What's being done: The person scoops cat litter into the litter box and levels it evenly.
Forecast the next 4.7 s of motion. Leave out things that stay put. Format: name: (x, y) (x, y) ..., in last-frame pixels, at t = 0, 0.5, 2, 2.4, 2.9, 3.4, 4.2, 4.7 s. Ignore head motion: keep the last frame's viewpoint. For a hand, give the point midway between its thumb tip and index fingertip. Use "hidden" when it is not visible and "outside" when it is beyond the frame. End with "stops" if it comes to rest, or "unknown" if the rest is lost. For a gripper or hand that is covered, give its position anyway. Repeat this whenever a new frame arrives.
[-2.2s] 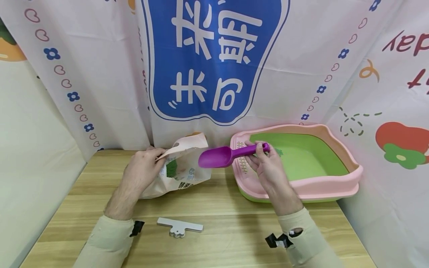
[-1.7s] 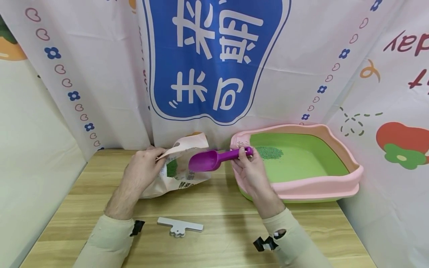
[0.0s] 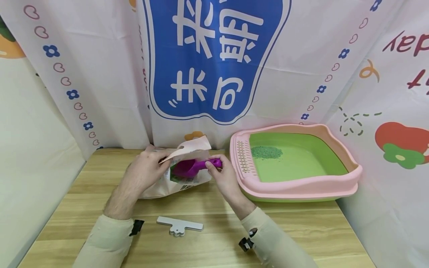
purple plastic scoop: (195, 167) (192, 169) (182, 167) (181, 169) (182, 167) (186, 165) (193, 161) (197, 160)
left hand: (167, 157) (167, 157) (164, 156) (165, 156) (162, 154) (156, 151) (153, 149) (152, 148)
right hand: (201, 161) (197, 167) (181, 170) (181, 171) (185, 169) (194, 168) (204, 165) (211, 164)

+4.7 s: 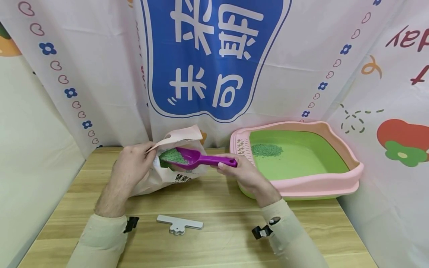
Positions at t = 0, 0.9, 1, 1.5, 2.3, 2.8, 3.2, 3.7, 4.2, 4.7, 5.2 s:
purple plastic scoop: (196, 159) (204, 158) (205, 157) (210, 155) (226, 153) (238, 147) (251, 142) (264, 139) (274, 138) (280, 139) (287, 141)
right hand: (210, 163) (219, 161) (220, 161) (226, 160) (243, 159) (254, 154) (266, 149) (278, 147) (286, 145) (291, 145) (295, 145)

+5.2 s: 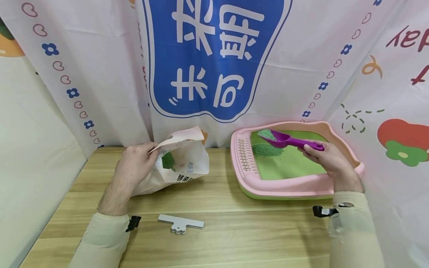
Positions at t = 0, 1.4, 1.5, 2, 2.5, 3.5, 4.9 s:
purple plastic scoop: (288, 141) (293, 148) (293, 148) (295, 149) (297, 149) (300, 149) (277, 151)
right hand: (296, 145) (302, 150) (302, 150) (302, 151) (304, 151) (306, 151) (280, 158)

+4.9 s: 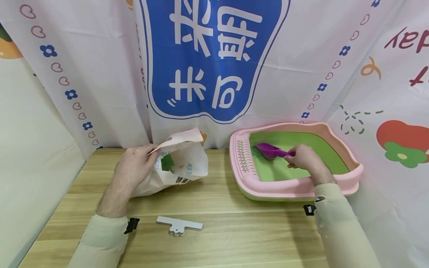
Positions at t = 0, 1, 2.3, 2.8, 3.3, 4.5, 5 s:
purple plastic scoop: (276, 152) (273, 156) (291, 157) (303, 156) (297, 156) (274, 158) (272, 162)
right hand: (279, 159) (280, 169) (292, 170) (305, 167) (298, 169) (282, 173) (283, 171)

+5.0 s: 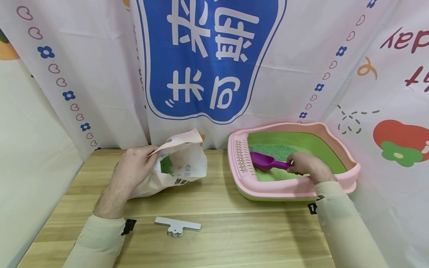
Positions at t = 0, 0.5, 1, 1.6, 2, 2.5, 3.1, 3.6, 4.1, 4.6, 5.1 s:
purple plastic scoop: (270, 162) (275, 155) (277, 148) (267, 144) (258, 143) (248, 144) (236, 145) (224, 146) (221, 152) (218, 157) (215, 162)
right hand: (281, 171) (287, 165) (290, 159) (280, 157) (270, 155) (261, 152) (247, 155) (233, 157) (222, 160) (218, 165) (214, 171)

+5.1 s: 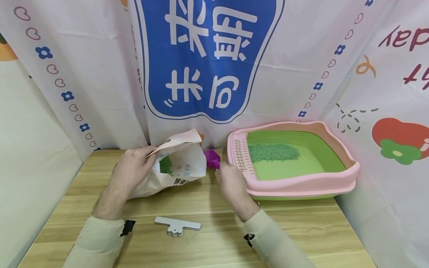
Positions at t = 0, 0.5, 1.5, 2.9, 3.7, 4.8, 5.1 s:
purple plastic scoop: (214, 162) (213, 165) (213, 168) (214, 174) stops
white and pink cat litter bag: (169, 166) (169, 166) (168, 166) (154, 167) (163, 170) (160, 163) (162, 161)
left hand: (152, 152) (152, 152) (151, 150) (127, 142) (141, 142) (134, 138) (128, 153)
right hand: (213, 170) (212, 177) (205, 178) (196, 158) (188, 166) (189, 147) (191, 146)

